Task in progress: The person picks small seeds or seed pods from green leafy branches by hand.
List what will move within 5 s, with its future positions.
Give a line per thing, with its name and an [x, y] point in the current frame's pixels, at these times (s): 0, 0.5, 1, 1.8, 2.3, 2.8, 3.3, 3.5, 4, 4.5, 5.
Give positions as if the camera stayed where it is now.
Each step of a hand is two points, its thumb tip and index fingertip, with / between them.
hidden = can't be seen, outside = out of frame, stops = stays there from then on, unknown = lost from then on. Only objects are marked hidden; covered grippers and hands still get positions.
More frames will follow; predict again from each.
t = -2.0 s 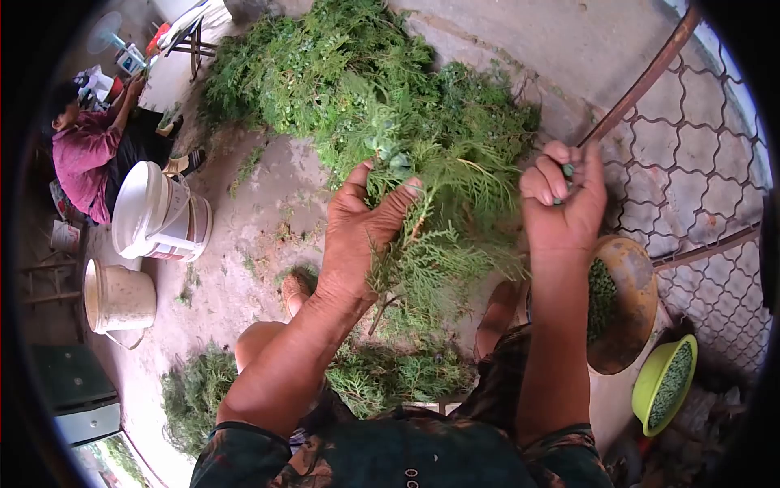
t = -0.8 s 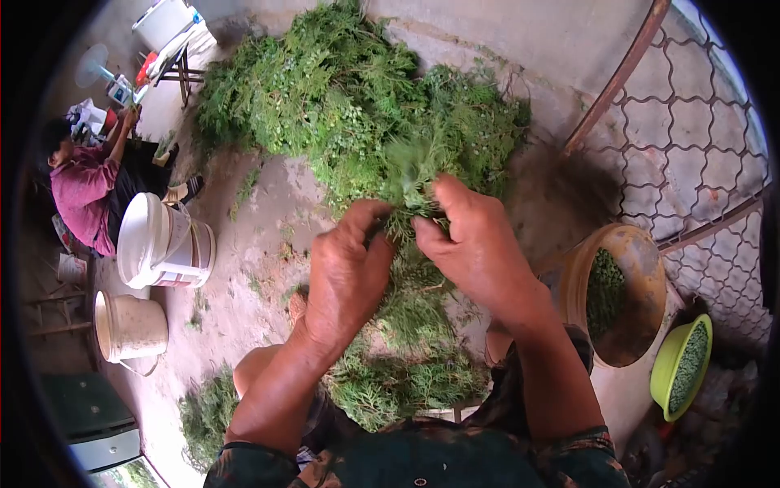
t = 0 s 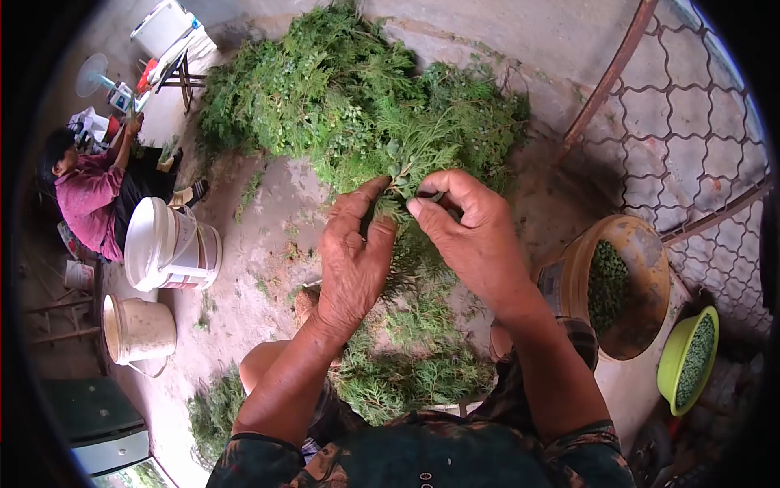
large leafy cypress branch: [408, 189] [401, 201] [398, 222] [402, 241] [393, 250] [403, 241] [398, 243] [407, 241] [401, 240] [415, 242] [384, 227]
handful of green seed pods: [439, 201] [432, 210] [470, 212] [447, 182] [434, 203] [487, 182] [465, 184] [458, 185] [457, 199] [517, 170] [424, 215]
left hand: [382, 218]/[382, 183] [377, 223]/[384, 195] [372, 207]/[375, 188] [366, 234]/[379, 210] [370, 225]/[372, 208] [374, 224]/[379, 211] [375, 230]/[377, 208] [371, 231]/[373, 212] [365, 230]/[369, 217] [366, 225]/[368, 220] [365, 210]/[366, 207]
right hand: [413, 205]/[422, 194] [415, 207]/[425, 197] [459, 164]/[449, 184] [437, 180]/[448, 173] [392, 205]/[403, 194] [504, 140]/[474, 144] [412, 210]/[419, 199] [446, 177]/[454, 167] [412, 201]/[414, 189] [507, 136]/[506, 151] [397, 218]/[400, 205]

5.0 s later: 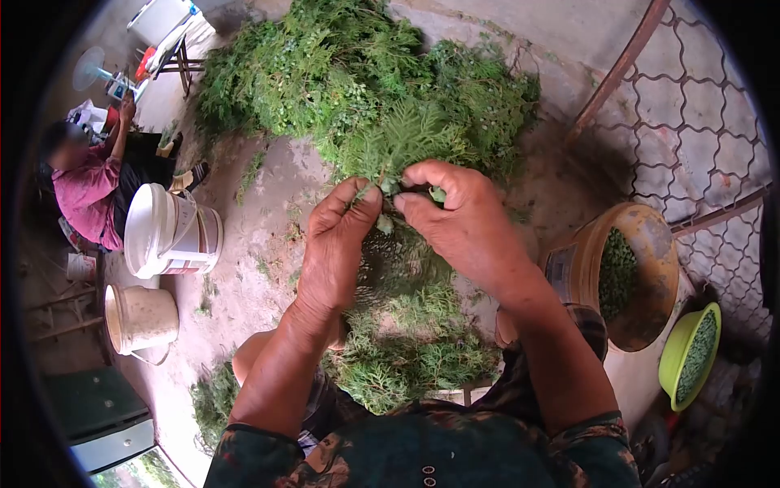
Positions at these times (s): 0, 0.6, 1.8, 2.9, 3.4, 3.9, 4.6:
large leafy cypress branch: [392, 207] [389, 214] [380, 214] [383, 211] [396, 207] [397, 204] [380, 190]
handful of green seed pods: [436, 194] [430, 194] [412, 204] [430, 200] [513, 142] hidden hidden
left hand: [372, 188]/[372, 185] [373, 193]/[378, 188] [381, 203]/[378, 190] [378, 205]/[359, 175] [368, 204]/[356, 178] [350, 189]/[337, 184] [377, 194]/[357, 188]
right hand: [407, 198]/[410, 184] [389, 194]/[397, 187] [401, 193]/[402, 179] [407, 198]/[411, 179] [498, 136]/[508, 118] [664, 252]/[676, 249] [384, 215]/[409, 201]

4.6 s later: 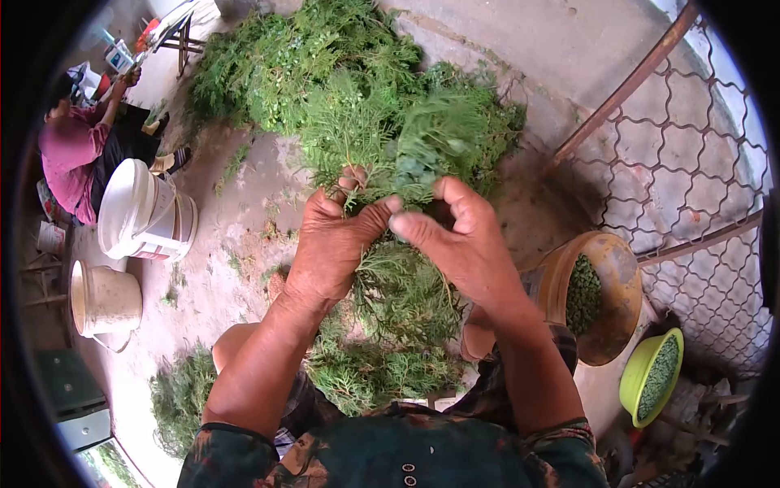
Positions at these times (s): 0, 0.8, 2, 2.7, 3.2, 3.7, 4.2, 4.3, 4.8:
large leafy cypress branch: [392, 195] [396, 189] [372, 183] [379, 203] [380, 206] [391, 195] [385, 195] [382, 196] [394, 212]
handful of green seed pods: hidden hidden hidden hidden [459, 239] hidden hidden hidden [519, 189]
left hand: [389, 198]/[372, 190] [366, 174]/[353, 164] [374, 179]/[363, 165] [372, 188]/[366, 177] [377, 195]/[366, 178] [392, 209]/[395, 190] [388, 206]/[373, 197] [395, 222]/[386, 201] [364, 247]/[382, 216]
right hand: [399, 217]/[417, 208] [555, 138]/[537, 146] [392, 215]/[402, 218] [407, 197]/[420, 213] [450, 214]/[438, 222] [404, 197]/[411, 184] [426, 190]/[431, 183] [413, 198]/[426, 184] [520, 162]/[518, 155]

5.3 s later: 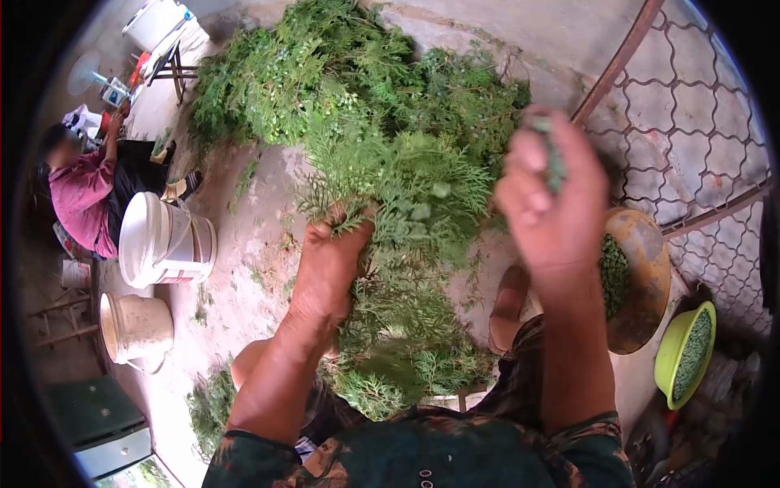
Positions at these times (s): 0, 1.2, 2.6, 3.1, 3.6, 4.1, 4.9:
large leafy cypress branch: [402, 220] [384, 230] [391, 217] [376, 210] [373, 206] [383, 210] [374, 215]
handful of green seed pods: [551, 156] [525, 198] hidden hidden hidden hidden hidden
left hand: [378, 228]/[376, 217] [333, 217]/[347, 207] [376, 222]/[381, 198] [346, 214]/[347, 194] [355, 203]/[357, 197] [392, 204]/[386, 191] [396, 217]/[397, 207]
right hand: [561, 113]/[537, 115] [528, 151]/[505, 161] [438, 240]/[454, 219] [539, 120]/[514, 137] [404, 223]/[411, 216] [416, 182]/[411, 200] [412, 173]/[403, 188]

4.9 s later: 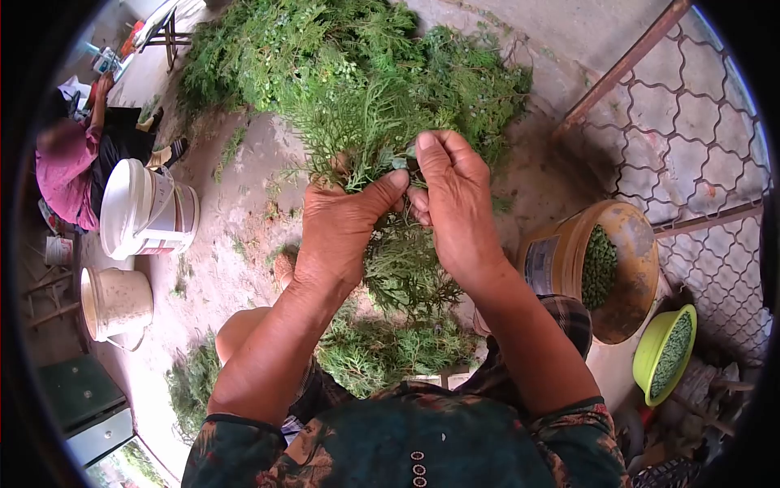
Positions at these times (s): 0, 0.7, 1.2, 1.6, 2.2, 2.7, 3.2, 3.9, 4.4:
large leafy cypress branch: [380, 177] [395, 206] [385, 188] [398, 196] [393, 193] [348, 156] [294, 133] hidden hidden
handful of green seed pods: hidden [462, 192] [506, 172] [544, 156] [524, 173] hidden hidden hidden hidden
left hand: [406, 180]/[406, 171] [397, 179]/[406, 190] [378, 176]/[385, 181] [385, 176]/[395, 190] [373, 159]/[388, 174] [274, 135]/[292, 138] [227, 141]/[245, 124] [189, 380]/[176, 364] [374, 172]/[373, 161]
right hand: [426, 136]/[413, 152] [454, 142]/[450, 176] [471, 148]/[462, 156] [559, 110]/[545, 124] [534, 126]/[515, 144] [490, 133]/[492, 128] [693, 246]/[696, 243] [537, 482]/[528, 474] [505, 394]/[507, 380]

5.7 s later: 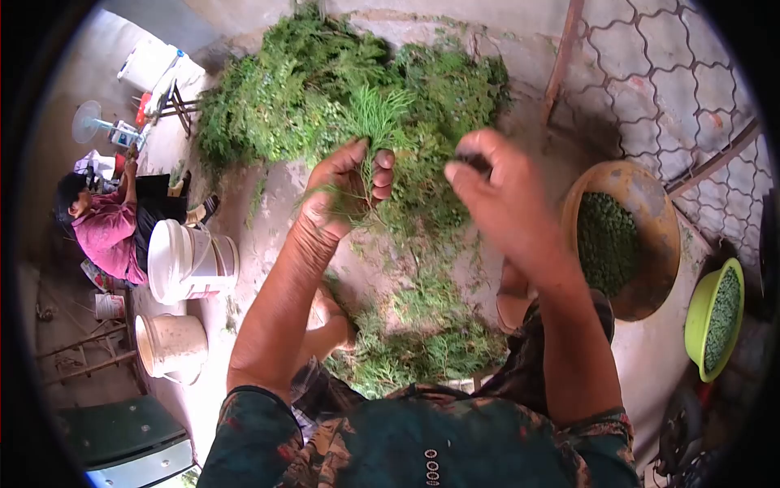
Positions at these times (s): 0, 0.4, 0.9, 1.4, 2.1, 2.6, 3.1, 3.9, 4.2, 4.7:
leafy cypress branch with pods: hidden hidden hidden hidden [393, 144] [386, 105] [405, 101] [398, 144] [398, 132] [384, 96]
left hand: [346, 141]/[377, 142] [421, 312]/[426, 308] [421, 191]/[412, 175] [422, 198]/[423, 191] [392, 160]/[386, 153] [379, 106]/[377, 108] [382, 143]/[387, 135] [411, 179]/[401, 170] [383, 154]/[383, 145] [344, 125]/[341, 104]
right hand: [458, 167]/[465, 155] [508, 196]/[514, 183] [495, 272]/[490, 261] [496, 285]/[489, 271] [494, 288]/[487, 277] [475, 295]/[464, 273] [484, 287]/[479, 274] [487, 284]/[480, 270] [492, 291]/[485, 277] [445, 233]/[447, 210]

